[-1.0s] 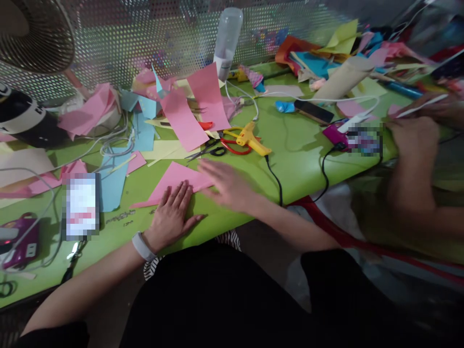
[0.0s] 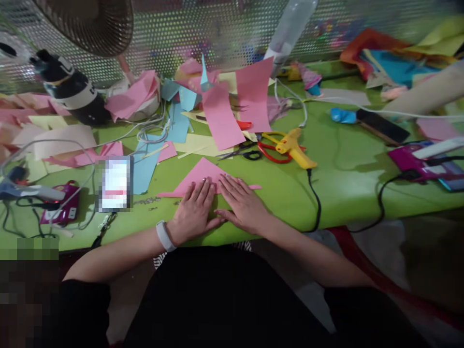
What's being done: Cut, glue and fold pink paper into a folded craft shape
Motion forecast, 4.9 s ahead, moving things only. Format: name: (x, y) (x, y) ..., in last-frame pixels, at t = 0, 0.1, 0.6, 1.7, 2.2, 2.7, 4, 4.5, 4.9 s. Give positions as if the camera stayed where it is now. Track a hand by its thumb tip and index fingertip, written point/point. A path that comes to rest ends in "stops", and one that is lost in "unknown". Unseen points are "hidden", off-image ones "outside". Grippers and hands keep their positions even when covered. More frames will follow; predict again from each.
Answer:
folded pink paper triangle: (206, 178) (205, 177) (206, 180) (206, 180) (206, 180) (207, 180) (200, 180) (209, 180) (197, 176)
left hand: (226, 219)/(216, 185) (227, 220)/(215, 186) (225, 225)/(211, 187) (199, 230)/(181, 188) (194, 231)/(181, 190) (207, 225)/(184, 185) (218, 232)/(197, 189) (218, 230)/(199, 186) (207, 220)/(189, 184)
right hand: (215, 212)/(217, 182) (215, 213)/(216, 183) (218, 213)/(217, 183) (234, 213)/(239, 179) (244, 210)/(251, 178) (243, 208)/(251, 179) (198, 198)/(217, 201) (260, 191)/(281, 193) (210, 192)/(230, 196)

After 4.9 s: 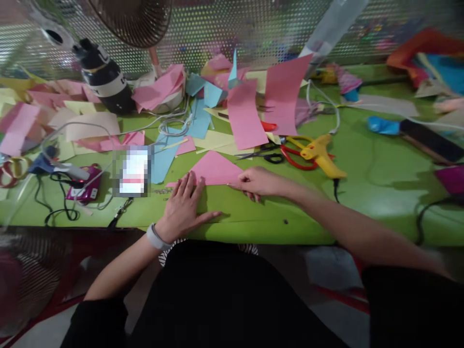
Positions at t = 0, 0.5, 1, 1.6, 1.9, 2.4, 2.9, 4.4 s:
left hand: (220, 215)/(205, 178) (226, 184)/(208, 191) (206, 188)/(187, 194) (205, 195)/(200, 175) (218, 214)/(218, 179) (216, 216)/(220, 178) (207, 210)/(212, 176) (202, 162)/(203, 167)
right hand: (226, 188)/(245, 194) (223, 186)/(241, 193) (224, 185)/(242, 193) (223, 185)/(241, 192) (216, 182)/(232, 190) (266, 178)/(287, 186) (241, 188)/(242, 187) (224, 166)/(220, 162)

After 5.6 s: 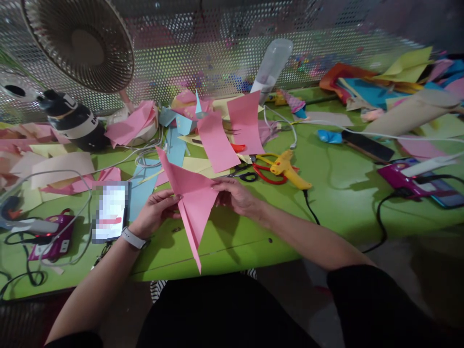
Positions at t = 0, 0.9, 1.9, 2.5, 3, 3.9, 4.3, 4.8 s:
folded pink paper triangle: (193, 197) (183, 188) (189, 193) (169, 176) (184, 178) (181, 178) (181, 177) (177, 181)
left hand: (180, 199)/(180, 194) (173, 193)/(170, 192) (180, 205)/(179, 195) (171, 195)/(171, 196) (176, 198)/(175, 198) stops
right hand: (211, 189)/(208, 185) (224, 176)/(216, 168) (211, 194)/(207, 190) (211, 189)/(206, 173) (210, 190)/(205, 184) (208, 190)/(206, 186) (209, 187)/(205, 184) (208, 192)/(204, 188)

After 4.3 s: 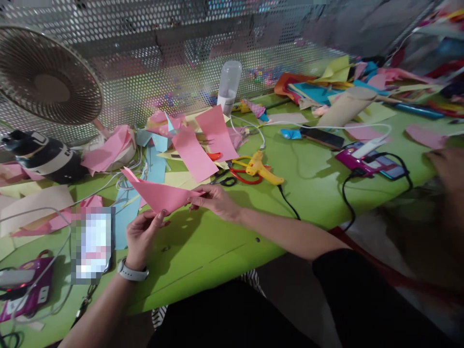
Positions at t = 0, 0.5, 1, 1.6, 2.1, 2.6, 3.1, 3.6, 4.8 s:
folded pink paper triangle: (163, 197) (159, 202) (157, 199) (157, 200) (155, 198) (159, 200) (162, 202) (161, 202) (168, 209)
left hand: (162, 216)/(159, 216) (161, 216)/(158, 216) (159, 214)/(155, 216) (160, 215)/(155, 217) (160, 213)/(155, 216) (160, 213)/(156, 217) (161, 216)/(148, 204) (162, 214)/(156, 211) (181, 223)/(172, 213)
right hand: (190, 203)/(187, 200) (190, 208)/(187, 203) (191, 201)/(189, 198) (192, 197)/(191, 193) (192, 197)/(190, 193) (193, 195)/(192, 193) (193, 199)/(193, 195) (195, 196)/(193, 192) (186, 216)/(182, 211)

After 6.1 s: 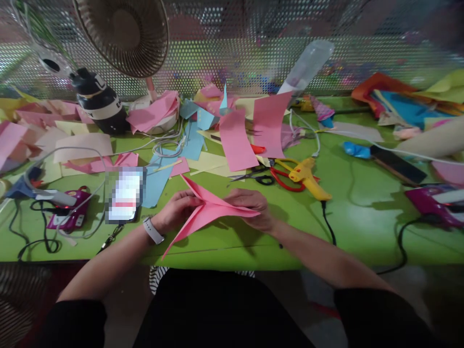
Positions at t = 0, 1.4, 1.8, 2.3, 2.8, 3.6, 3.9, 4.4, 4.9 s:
folded pink paper triangle: (210, 208) (214, 204) (215, 211) (215, 212) (217, 202) (200, 181) (199, 179) (197, 176) (192, 180)
left hand: (207, 203)/(207, 204) (206, 216)/(207, 200) (205, 216)/(210, 205) (206, 217)/(211, 203) (207, 210)/(207, 201) (212, 201)/(206, 195) (211, 198)/(205, 193) (206, 194)/(201, 189) (210, 196)/(203, 184)
right hand: (225, 213)/(223, 204) (230, 210)/(231, 200) (228, 212)/(227, 202) (230, 213)/(228, 202) (222, 205)/(220, 209) (214, 199)/(212, 195) (218, 191)/(217, 192) (233, 171)/(230, 174) (214, 195)/(216, 195)

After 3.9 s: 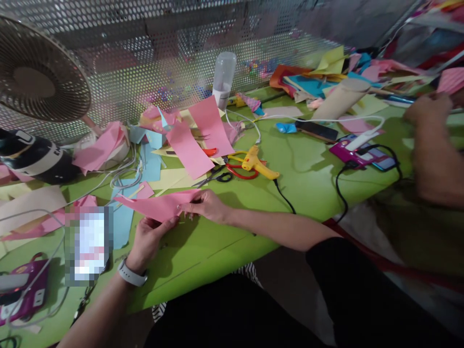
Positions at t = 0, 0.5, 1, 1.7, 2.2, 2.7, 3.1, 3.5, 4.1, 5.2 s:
folded pink paper triangle: (161, 206) (159, 204) (154, 210) (165, 202) (175, 211) (173, 217) (176, 192) (169, 205) (163, 207) (157, 201)
black scissors: (215, 176) (215, 176) (215, 176) (215, 176) (215, 176) (215, 176) (215, 176) (214, 178) (222, 187) (218, 216)
left hand: (178, 221)/(174, 216) (173, 218)/(169, 213) (176, 219)/(170, 208) (174, 221)/(162, 202) (164, 217)/(167, 208) (168, 220)/(166, 217) (162, 216)/(163, 210) (155, 217)/(156, 212) (151, 219)/(154, 218) (144, 218)/(145, 215)
right hand: (180, 213)/(182, 213) (188, 188)/(190, 190) (178, 218)/(182, 216) (183, 208)/(186, 208) (189, 210)/(187, 206) (186, 211)/(194, 211) (187, 200)/(200, 205) (226, 182)/(221, 180) (236, 191)/(233, 185) (216, 233)/(224, 219)

